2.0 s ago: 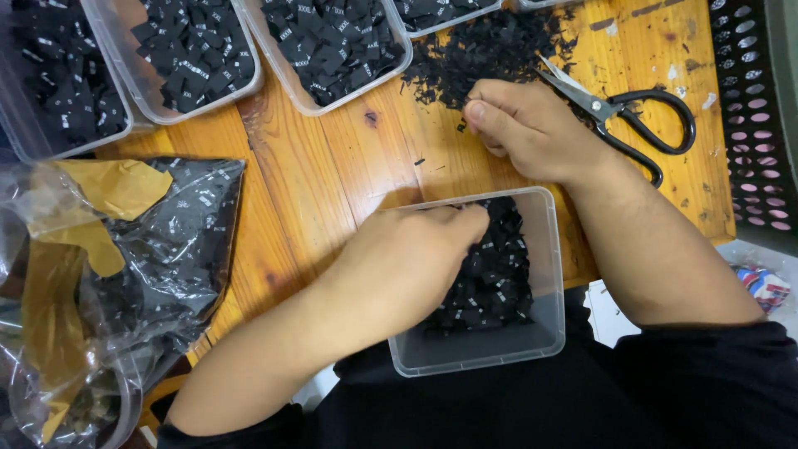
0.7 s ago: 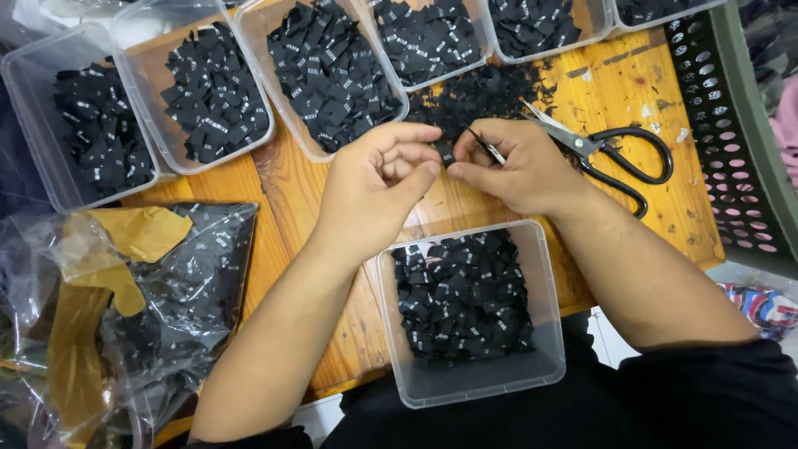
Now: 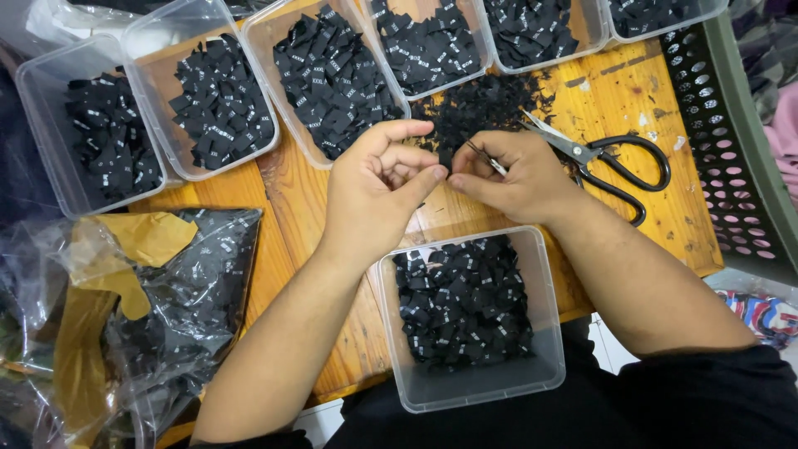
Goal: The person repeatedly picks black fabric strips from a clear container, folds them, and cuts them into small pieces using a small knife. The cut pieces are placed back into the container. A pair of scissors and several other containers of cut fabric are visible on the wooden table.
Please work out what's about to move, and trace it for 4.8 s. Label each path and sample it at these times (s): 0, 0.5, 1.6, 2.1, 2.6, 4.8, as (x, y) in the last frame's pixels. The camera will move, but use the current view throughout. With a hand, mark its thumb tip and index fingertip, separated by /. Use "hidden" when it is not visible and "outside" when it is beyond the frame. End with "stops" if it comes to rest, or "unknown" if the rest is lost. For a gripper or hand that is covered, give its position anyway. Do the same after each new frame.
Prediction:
small thread snips: (489, 160) (504, 62) (501, 91) (504, 106) (507, 122) hidden
small black fabric label: (445, 161) (477, 62) hidden hidden hidden hidden
left hand: (439, 169)/(430, 126) (407, 167)/(416, 161) (417, 213)/(431, 206) (432, 284)/(446, 289) (479, 280)/(483, 262) (430, 278)/(453, 248)
right hand: (449, 179)/(454, 168) (471, 73)/(483, 82) (472, 82)/(472, 58) unknown

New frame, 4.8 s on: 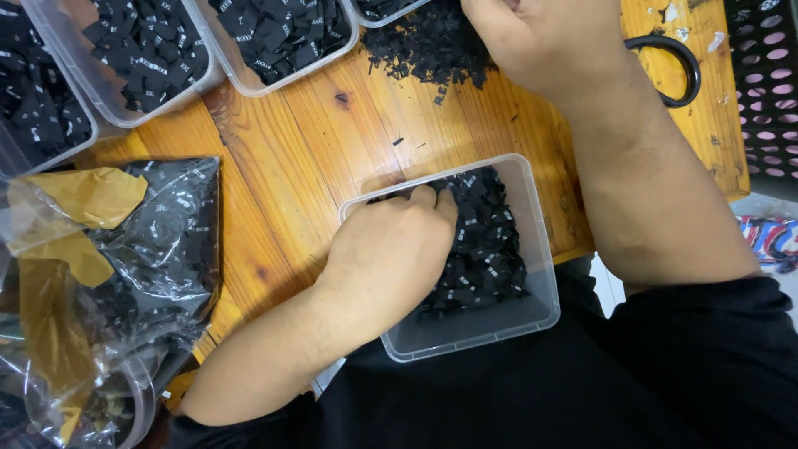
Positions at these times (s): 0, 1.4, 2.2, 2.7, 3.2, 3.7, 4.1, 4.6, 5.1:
left hand: (413, 230)/(439, 195) (467, 224)/(456, 223) (485, 267)/(474, 253) (488, 267)/(508, 238) (489, 256)/(473, 254) (488, 284)/(454, 282) (53, 73)/(75, 77) (58, 104)/(52, 151) (463, 177)/(479, 176)

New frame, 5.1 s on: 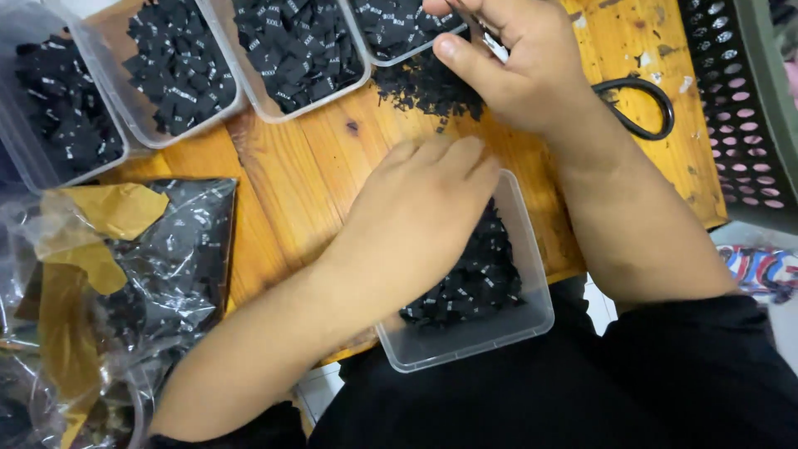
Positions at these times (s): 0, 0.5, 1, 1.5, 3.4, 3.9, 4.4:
clear square container of black labels: (456, 272) (456, 274) (455, 275) (488, 272) (485, 268) stops
small thread snips: (484, 35) (501, 23) (496, 21) (495, 18) hidden hidden (498, 47)
left hand: (459, 193)/(474, 192) (476, 177)/(485, 184) (483, 185)/(488, 191) (523, 184)/(509, 189) (419, 200)/(427, 185) (449, 208)/(441, 213) (456, 220)/(440, 229)
right hand: (444, 41)/(436, 13) (460, 22)/outside stops

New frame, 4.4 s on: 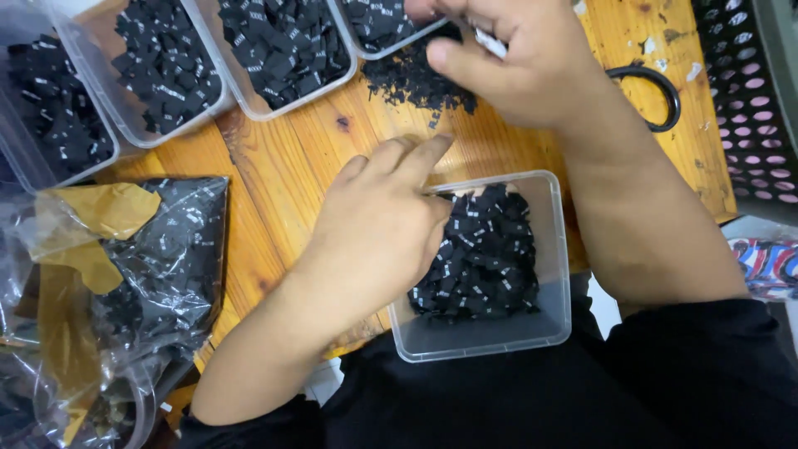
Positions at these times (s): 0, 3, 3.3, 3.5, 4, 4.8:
small thread snips: (484, 39) hidden hidden outside outside (510, 123)
left hand: (443, 220)/(428, 229) (422, 230)/(412, 241) (407, 219)/(407, 228) (395, 210)/(400, 212) (430, 234)/(431, 242) (435, 237)/(451, 202)

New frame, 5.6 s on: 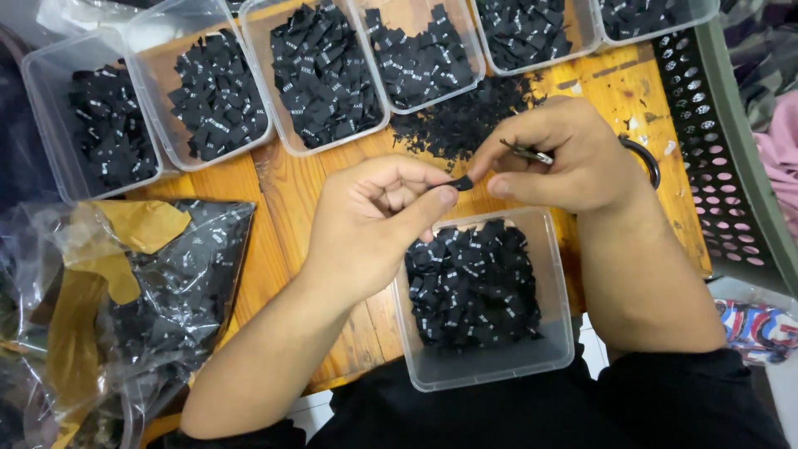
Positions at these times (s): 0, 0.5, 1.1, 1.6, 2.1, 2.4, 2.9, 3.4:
small thread snips: (529, 153) (516, 156) (463, 127) (477, 99) (455, 149) stops
small black fabric label: (459, 185) (451, 180) (438, 147) (436, 144) (433, 142) (439, 141) stops
left hand: (455, 193)/(449, 185) (459, 190)/(457, 171) (435, 158)/(432, 144) (433, 151)/(429, 140) (427, 145)/(426, 136) (429, 145)/(428, 136) (431, 147)/(430, 137) (435, 149)/(433, 138)
right hand: (485, 183)/(475, 174) (465, 180)/(474, 182) (476, 124)/(469, 150) (497, 77)/(460, 103) (465, 158)/(453, 169) stops

